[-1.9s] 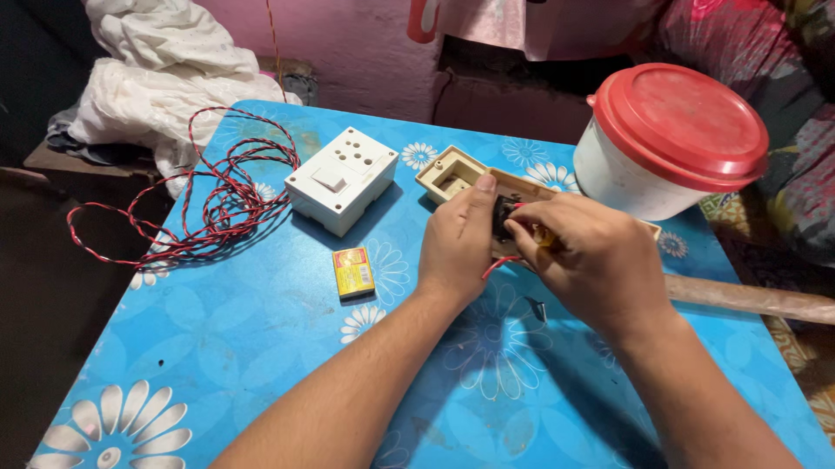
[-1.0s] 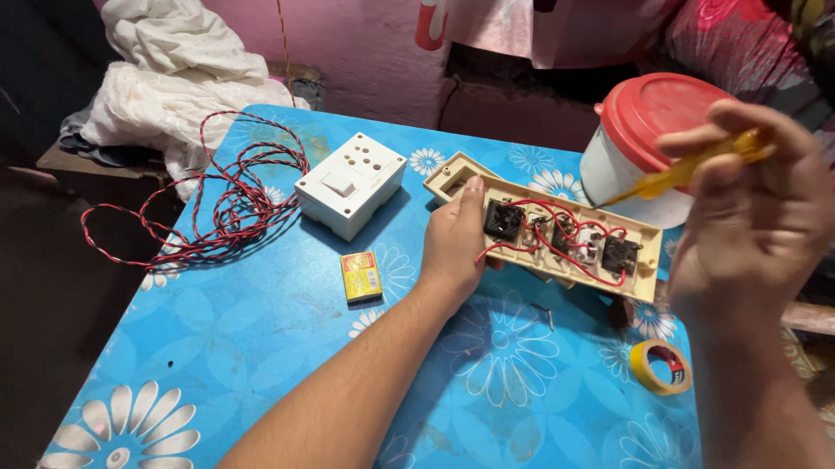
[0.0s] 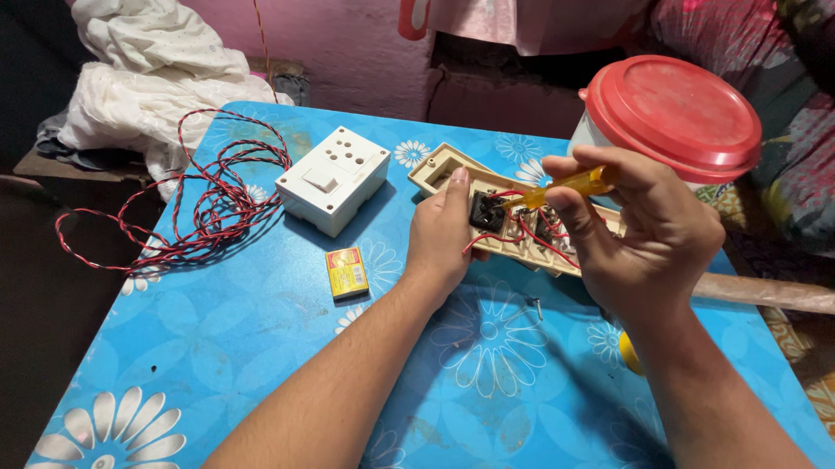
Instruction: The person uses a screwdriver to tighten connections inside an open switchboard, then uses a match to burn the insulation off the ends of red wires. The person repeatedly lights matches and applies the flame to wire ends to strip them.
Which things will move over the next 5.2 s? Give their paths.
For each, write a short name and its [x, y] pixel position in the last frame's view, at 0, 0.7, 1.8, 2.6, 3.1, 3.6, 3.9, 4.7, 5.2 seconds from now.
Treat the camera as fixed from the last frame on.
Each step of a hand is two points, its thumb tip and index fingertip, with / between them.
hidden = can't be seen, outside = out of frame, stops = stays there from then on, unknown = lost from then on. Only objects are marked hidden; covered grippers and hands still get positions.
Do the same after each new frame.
beige switchboard panel with red wiring: [543, 229] [544, 229] [543, 230] [532, 232] [533, 231] [532, 231] [530, 230] [522, 231] [511, 233]
yellow-handled screwdriver: [548, 194] [546, 195] [555, 194] [558, 194] [539, 184] [541, 186] [532, 185] stops
right hand: [559, 198]/[585, 156] [553, 189]/[581, 157] [542, 193]/[585, 168] [517, 194]/[571, 148] [522, 186]/[561, 124] [514, 190]/[549, 134] [531, 186]/[551, 127] [530, 186]/[542, 143] [489, 193]/[526, 149]

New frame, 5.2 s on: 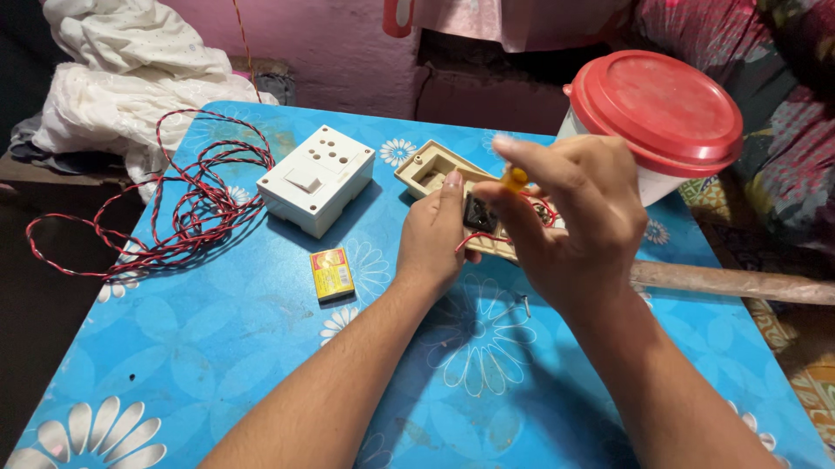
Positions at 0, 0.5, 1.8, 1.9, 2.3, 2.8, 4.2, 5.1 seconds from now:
beige switchboard panel with red wiring: [497, 231] [525, 228] [524, 226] [530, 226] [524, 227] [535, 228] stops
yellow-handled screwdriver: [514, 180] [535, 182] [524, 179] [527, 172] [541, 174] [536, 177] [533, 184] [540, 186]
right hand: [472, 190]/[508, 145] [515, 169]/[565, 132] [540, 176]/[547, 145] [533, 166]/[566, 141] [510, 175]/[563, 127] [549, 160]/[553, 118] [543, 168]/[556, 122] [553, 168]/[563, 129]

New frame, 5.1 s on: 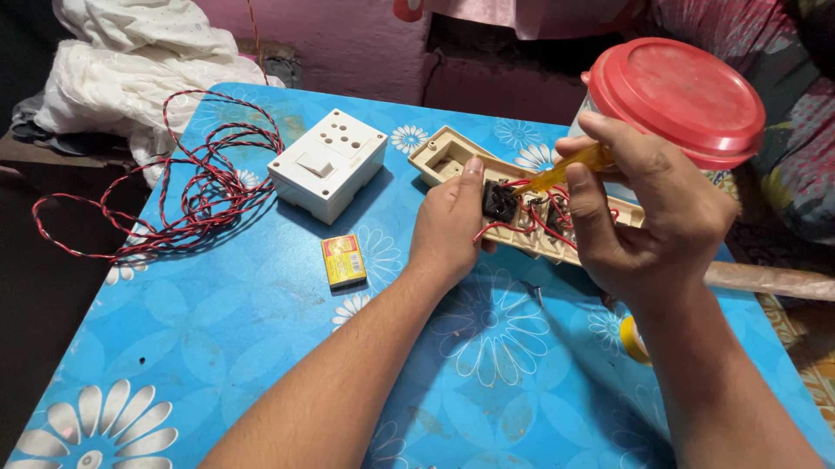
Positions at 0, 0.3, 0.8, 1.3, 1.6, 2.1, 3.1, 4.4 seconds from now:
beige switchboard panel with red wiring: [553, 216] [552, 216] [531, 221] [549, 214] stops
yellow-handled screwdriver: [561, 172] [559, 174] [541, 164] [559, 160] [573, 171] [553, 166] [547, 181] [681, 149]
left hand: [476, 159]/[496, 211] [475, 159]/[497, 211] [473, 162]/[500, 209] [470, 162]/[496, 210] [466, 161]/[493, 207] [471, 162]/[496, 207] [468, 164]/[492, 208] [460, 153]/[480, 202]
right hand: [575, 153]/[589, 111] [572, 155]/[586, 113] [519, 158]/[548, 142] [557, 133]/[603, 147] [536, 152]/[583, 157] [551, 170]/[564, 113] [539, 199]/[536, 166] [716, 113]/[753, 130]

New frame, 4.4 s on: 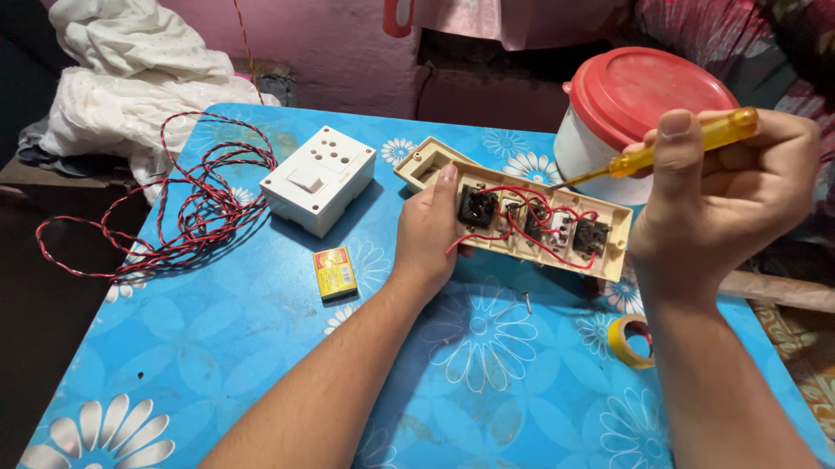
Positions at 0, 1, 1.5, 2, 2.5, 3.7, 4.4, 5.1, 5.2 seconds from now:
beige switchboard panel with red wiring: [532, 221] [530, 201] [519, 167] [505, 164] [507, 167] [501, 162] stops
yellow-handled screwdriver: [650, 158] outside [645, 141] [636, 137] [635, 139] [630, 138] [634, 132] [631, 139] [629, 139]
left hand: [449, 166]/[471, 212] [465, 184]/[473, 192] [445, 165]/[457, 158] [432, 164]/[441, 151] [437, 170]/[444, 160] [426, 163]/[439, 157] stops
right hand: [677, 124]/[716, 138] [814, 118]/[811, 105] [649, 145]/[627, 144] [556, 177]/[601, 122] [551, 171]/[599, 127] [550, 179]/[592, 123] [550, 180]/[594, 123] [549, 167]/[590, 130] [549, 167]/[589, 129]

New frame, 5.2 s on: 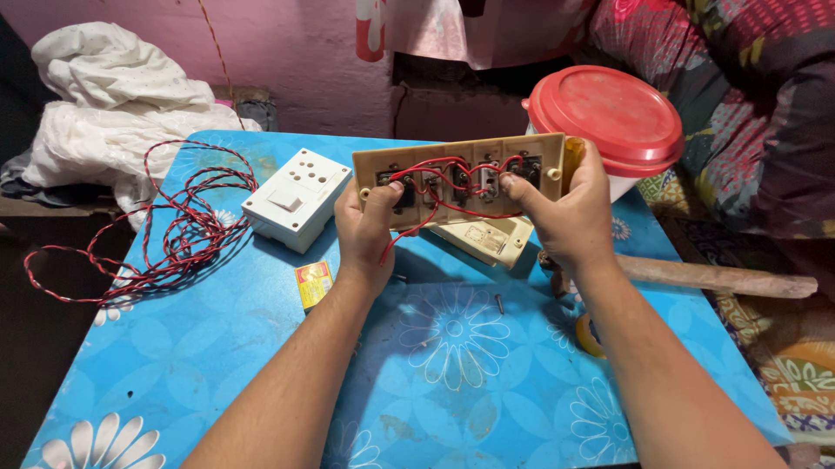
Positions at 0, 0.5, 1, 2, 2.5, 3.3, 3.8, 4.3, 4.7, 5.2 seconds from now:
left hand: [393, 184]/[400, 175] [393, 186]/[399, 178] [353, 159]/[416, 180] [397, 168]/[419, 189] [414, 191]/[418, 189] [388, 169]/[423, 189] [393, 171]/[422, 192] [395, 169]/[422, 183] [411, 173]/[422, 184] [413, 173]/[421, 184]
right hand: [504, 181]/[539, 145] [501, 183]/[536, 146] [539, 161]/[540, 143] [545, 153]/[533, 155] [547, 154]/[537, 151] [549, 153]/[536, 149] [549, 154]/[536, 149] [555, 154]/[539, 156] [542, 157]/[535, 150] [544, 156]/[536, 151]

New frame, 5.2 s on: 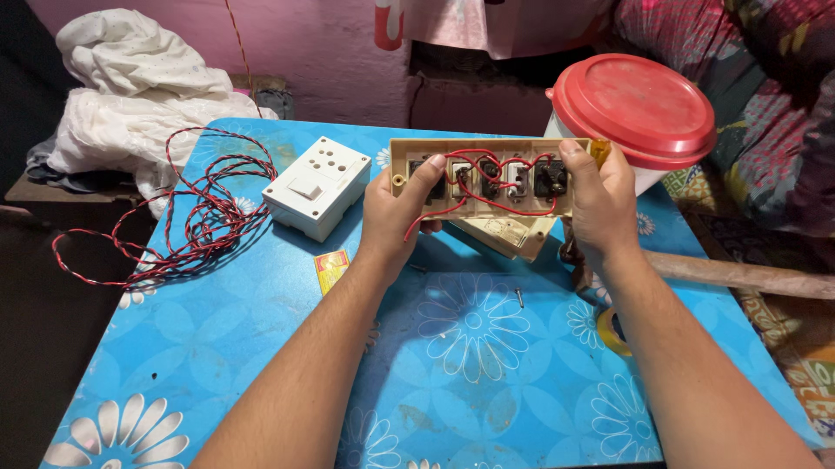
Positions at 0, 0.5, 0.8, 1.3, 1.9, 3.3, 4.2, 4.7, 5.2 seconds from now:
beige switchboard panel with red wiring: [488, 177] [488, 176] [488, 176] [491, 184] [492, 183] [514, 160] [482, 208] [468, 216] [464, 222]
yellow-handled screwdriver: [599, 151] [601, 148] [603, 146] [614, 152] [614, 146] [639, 141] [579, 156] [566, 172] [555, 166]
left hand: [436, 161]/[442, 173] [387, 144]/[437, 169] [387, 144]/[443, 173] [390, 154]/[444, 180] [443, 173]/[442, 139] [450, 186]/[437, 148] [335, 115]/[364, 112] [412, 145]/[424, 152] [384, 139]/[425, 155]
right hand: [572, 144]/[561, 139] [579, 141]/[564, 141] [587, 144]/[565, 144] [598, 152]/[580, 158] [596, 139]/[583, 154] [625, 136]/[609, 146] [562, 158]/[550, 170] [545, 169]/[549, 191] [531, 171]/[536, 166]

